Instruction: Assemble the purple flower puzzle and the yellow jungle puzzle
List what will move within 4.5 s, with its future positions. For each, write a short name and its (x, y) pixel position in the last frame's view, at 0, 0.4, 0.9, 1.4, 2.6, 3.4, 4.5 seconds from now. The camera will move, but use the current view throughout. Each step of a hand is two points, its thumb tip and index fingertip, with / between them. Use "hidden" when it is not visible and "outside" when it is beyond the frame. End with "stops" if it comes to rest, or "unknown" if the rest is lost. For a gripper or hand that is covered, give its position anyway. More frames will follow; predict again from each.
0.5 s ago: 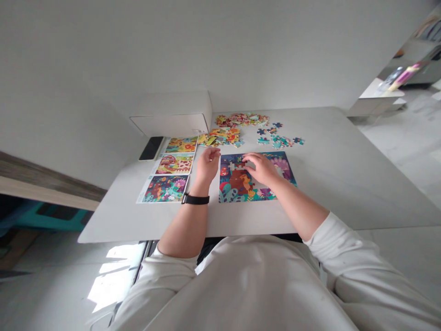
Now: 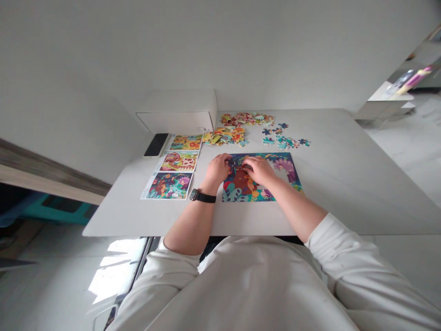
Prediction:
left hand: (225, 163)/(232, 159) (225, 166)/(234, 161) (229, 168)/(237, 165) (231, 169)/(237, 166) (238, 175)/(242, 168) (238, 174)/(242, 168) (239, 158)/(231, 170)
right hand: (244, 168)/(241, 166) (244, 168)/(239, 166) (244, 169)/(239, 166) (246, 172)/(239, 168) (251, 173)/(245, 163) (249, 176)/(243, 164) (274, 147)/(270, 141)

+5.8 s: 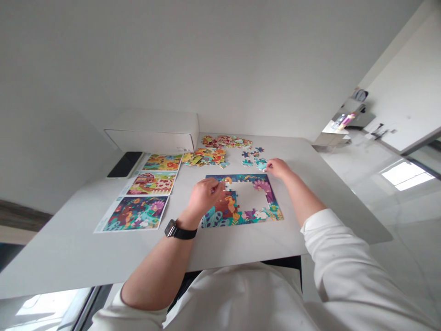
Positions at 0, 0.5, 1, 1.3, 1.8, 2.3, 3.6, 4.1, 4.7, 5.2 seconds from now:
light teal puzzle piece: (261, 167) (254, 168) (259, 167) (258, 178) (246, 184) (248, 190) (263, 199) (263, 200) (256, 199) (254, 200)
left hand: (223, 183)/(215, 195) (225, 185)/(216, 196) (229, 187)/(227, 192) (238, 185)/(236, 182) (243, 186)/(239, 185) (241, 192)/(239, 192) (247, 208)/(251, 207) (252, 216)/(257, 213) (246, 214)/(253, 203) (247, 215)/(253, 206)
right hand: (266, 169)/(265, 169) (252, 167)/(256, 166) (257, 173)/(263, 172) (256, 184)/(260, 183) (248, 188)/(251, 188) (248, 189)/(251, 189) (261, 203)/(262, 197) (261, 204)/(264, 198) (255, 201)/(253, 199) (253, 199)/(251, 198)

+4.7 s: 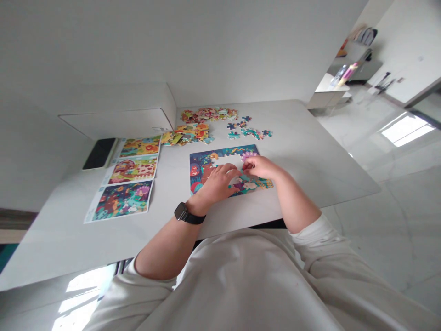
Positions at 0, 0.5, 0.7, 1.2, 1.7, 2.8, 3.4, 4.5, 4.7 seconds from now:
light teal puzzle piece: (245, 172) (242, 173) (242, 173) (242, 175) (242, 175) (235, 174) (235, 174) hidden hidden
teal and pink puzzle piece: (260, 134) (260, 134) (260, 134) (260, 134) (260, 134) (260, 134) (260, 134) (258, 142) (241, 142)
left hand: (235, 188)/(241, 176) (236, 188)/(242, 179) (236, 188)/(242, 180) (237, 189)/(241, 183) (237, 197)/(241, 183) (229, 192)/(234, 181) (232, 191)/(235, 173) (229, 168)/(227, 157) (224, 161)/(223, 156)
right hand: (244, 174)/(242, 172) (242, 172)/(240, 171) (243, 173)/(240, 172) (244, 175)/(241, 171) (247, 176)/(244, 169) (249, 161)/(248, 161) (259, 138)/(257, 132) (254, 141)/(258, 139) (242, 141)/(247, 140)

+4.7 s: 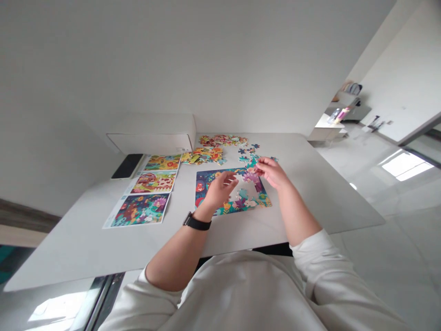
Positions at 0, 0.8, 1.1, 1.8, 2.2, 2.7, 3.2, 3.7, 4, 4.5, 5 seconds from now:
teal and pink puzzle piece: (253, 165) (242, 174) (244, 178) (244, 175) (252, 173) (253, 178) (251, 182) stops
left hand: (237, 180)/(235, 176) (239, 181)/(233, 181) (240, 183)/(238, 185) (240, 180)/(231, 183) (239, 179)/(234, 183) (240, 182)/(237, 184) (243, 194)/(247, 189) (251, 203)/(253, 193) stops
right hand: (255, 165)/(257, 164) (243, 174)/(247, 173) (243, 174)/(244, 174) (249, 170)/(249, 172) (253, 169)/(256, 170) (249, 177)/(254, 175) (250, 182)/(250, 179) (250, 182)/(250, 181) (253, 188)/(251, 187) stops

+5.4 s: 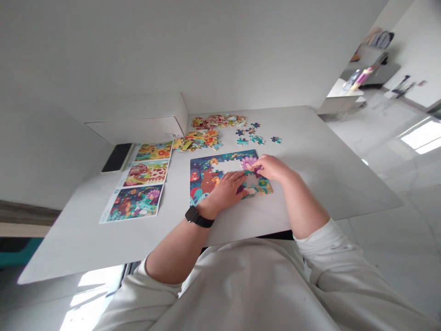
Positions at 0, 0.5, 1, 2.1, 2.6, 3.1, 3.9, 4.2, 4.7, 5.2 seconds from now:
navy blue puzzle piece: (276, 140) (276, 140) (276, 140) (276, 140) (276, 140) (274, 136) (252, 154) (239, 159) (234, 167) (234, 166)
left hand: (249, 191)/(249, 178) (242, 184)/(245, 171) (245, 189)/(247, 177) (240, 174)/(240, 163) (229, 163)/(231, 159) (222, 157)/(224, 157) (214, 152)/(218, 165) (227, 159)/(222, 162) (233, 165)/(227, 166) (229, 161)/(224, 168)
right hand: (258, 171)/(250, 169) (260, 172)/(252, 174) (255, 175)/(250, 177) (275, 145)/(271, 144) (279, 142)/(280, 139) (274, 138)/(278, 136) (250, 155)/(254, 153) (241, 162)/(246, 160) (236, 167)/(241, 167) (243, 168)/(241, 163)

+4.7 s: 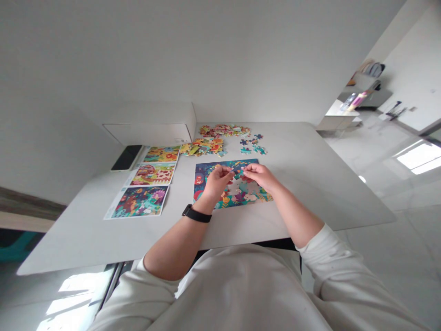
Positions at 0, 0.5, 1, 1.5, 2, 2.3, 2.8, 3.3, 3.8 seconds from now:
left hand: (237, 172)/(231, 172) (234, 168)/(228, 174) (233, 169)/(230, 172) (234, 179)/(234, 171) (236, 173)/(238, 168) (236, 175)/(239, 172) stops
right hand: (240, 174)/(243, 174) (246, 175)/(244, 171) (242, 179)/(238, 177) (242, 179)/(239, 174) (250, 174)/(249, 170) (250, 175)/(247, 172) (246, 176)/(242, 173) stops

